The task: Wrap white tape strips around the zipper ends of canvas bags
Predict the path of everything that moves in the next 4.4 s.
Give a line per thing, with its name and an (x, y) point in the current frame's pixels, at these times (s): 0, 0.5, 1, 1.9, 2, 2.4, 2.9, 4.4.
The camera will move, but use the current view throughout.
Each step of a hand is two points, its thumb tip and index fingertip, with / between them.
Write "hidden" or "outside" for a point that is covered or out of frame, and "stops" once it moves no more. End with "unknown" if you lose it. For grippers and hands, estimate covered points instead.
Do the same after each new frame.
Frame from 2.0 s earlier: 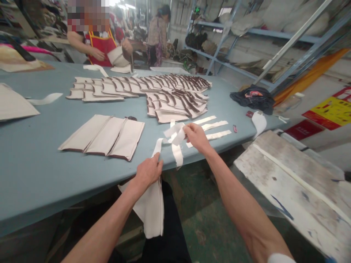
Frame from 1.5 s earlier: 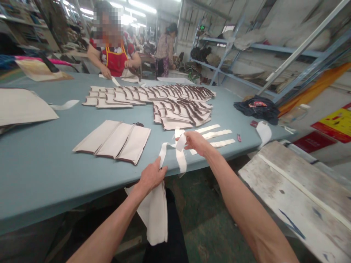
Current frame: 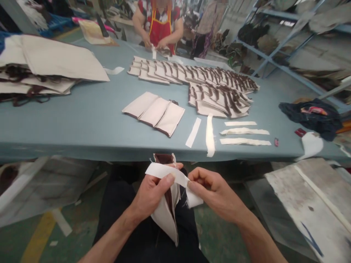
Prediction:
cream canvas bag with brown lining and zipper: (167, 205) (167, 205) (167, 205) (150, 210) (154, 206) (158, 204) (157, 206) (137, 179)
white tape strip: (175, 175) (167, 182) (170, 183) (165, 188) (164, 186) (160, 189) (156, 191) (174, 164)
left hand: (175, 173)/(180, 166) (176, 190)/(170, 211) (179, 193)/(171, 216) (147, 199)/(147, 207) (152, 196)/(151, 203) (159, 188)/(159, 192) (160, 189)/(159, 194) (116, 166)/(116, 169)
right hand: (184, 181)/(189, 190) (181, 182)/(175, 183) (173, 186)/(171, 187) (166, 189)/(165, 194) (167, 190)/(166, 194) (169, 199)/(159, 192) (159, 191)/(160, 185) (170, 165)/(171, 167)

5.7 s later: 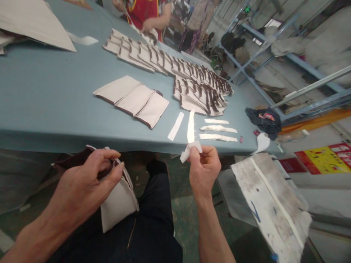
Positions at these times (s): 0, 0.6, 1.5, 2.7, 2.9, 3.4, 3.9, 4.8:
cream canvas bag with brown lining and zipper: (115, 196) (148, 186) (149, 191) (105, 206) (115, 205) (123, 200) (118, 200) (116, 194)
white tape strip: (190, 150) (181, 153) (172, 152) (118, 198) (128, 195) (134, 182) (134, 178) (130, 177)
left hand: (121, 167)/(118, 156) (171, 171)/(170, 175) (155, 187)/(149, 198) (106, 195)/(113, 200) (115, 189)/(127, 189) (123, 180)/(125, 198) (116, 178)/(106, 197) (114, 176)/(110, 192)
right hand: (193, 146)/(194, 150) (187, 145)/(185, 148) (183, 132)/(179, 135) (115, 194)/(121, 200) (127, 190)/(130, 198) (132, 176)/(135, 184) (123, 174)/(130, 179) (117, 172)/(127, 178)

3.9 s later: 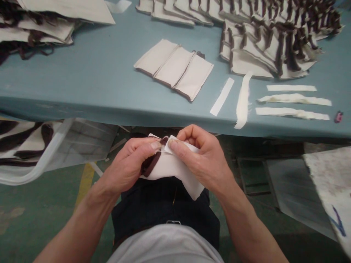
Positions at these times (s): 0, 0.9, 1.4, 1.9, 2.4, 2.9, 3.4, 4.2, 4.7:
cream canvas bag with brown lining and zipper: (166, 166) (163, 160) (161, 155) (157, 153) (162, 153) (163, 156) (159, 161) (163, 169) (164, 187)
white tape strip: (180, 148) (176, 146) (174, 144) (172, 143) (174, 145) (165, 151) (163, 158) (164, 166) (176, 191)
right hand: (169, 142)/(176, 149) (164, 139)/(172, 148) (162, 136)/(170, 146) (159, 135)/(166, 144) (162, 135)/(170, 145) (161, 142)/(168, 151) (159, 153)/(167, 160) (160, 146)/(167, 159) (162, 148)/(172, 163)

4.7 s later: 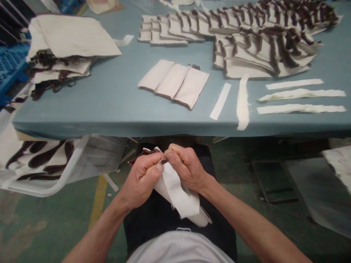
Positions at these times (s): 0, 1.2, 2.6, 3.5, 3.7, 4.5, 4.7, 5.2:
cream canvas bag with brown lining and zipper: (167, 188) (176, 193) (179, 188) (174, 203) (178, 210) (182, 199) (177, 197) (177, 213)
white tape strip: (179, 192) (183, 208) (186, 212) (178, 225) (176, 229) (162, 222) (140, 216) (147, 226)
left hand: (164, 163)/(160, 178) (168, 166)/(171, 173) (175, 164)/(161, 183) (179, 183)/(150, 192) (173, 184)/(149, 196) (157, 163)/(135, 185) (139, 148)/(123, 170) (157, 148)/(126, 163)
right hand: (163, 153)/(174, 166) (176, 166)/(185, 171) (188, 172)/(190, 182) (173, 185)/(182, 191) (182, 186)/(184, 193) (202, 159)/(201, 168) (201, 154)/(207, 167) (203, 132)/(210, 145)

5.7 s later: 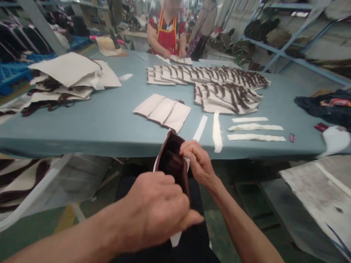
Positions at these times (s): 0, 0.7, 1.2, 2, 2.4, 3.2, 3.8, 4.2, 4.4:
cream canvas bag with brown lining and zipper: (173, 175) (189, 209) (186, 209) (167, 204) (164, 202) (179, 202) (172, 208) (173, 213) (161, 215)
white tape strip: (175, 239) (159, 228) hidden hidden hidden hidden hidden hidden hidden
left hand: (205, 206)/(174, 215) (170, 181)/(166, 168) (184, 175)/(176, 179) (164, 175)/(162, 184) (156, 175)/(158, 179) (163, 179)/(172, 178) (166, 184)/(160, 194) (166, 197)/(150, 206) (166, 197)/(154, 202)
right hand: (188, 151)/(187, 160) (192, 157)/(201, 170) (183, 162)/(191, 173) (163, 181)/(174, 181) (166, 176)/(171, 180) (177, 180)/(178, 182) (178, 184)/(176, 190) (161, 198)/(180, 202) (159, 191)/(176, 198)

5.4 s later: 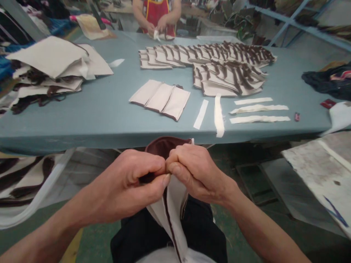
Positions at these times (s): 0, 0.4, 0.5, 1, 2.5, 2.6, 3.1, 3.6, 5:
cream canvas bag with brown lining and zipper: (170, 199) (162, 189) (163, 184) (186, 178) (173, 192) (174, 192) (170, 197) (179, 197) (182, 192)
right hand: (168, 164)/(173, 176) (183, 150)/(180, 155) (184, 150)/(182, 154) (189, 155)/(190, 162) (176, 167)/(181, 169) (177, 165)/(183, 169) (178, 164)/(180, 173) (179, 166)/(178, 171) (177, 169)/(181, 173)

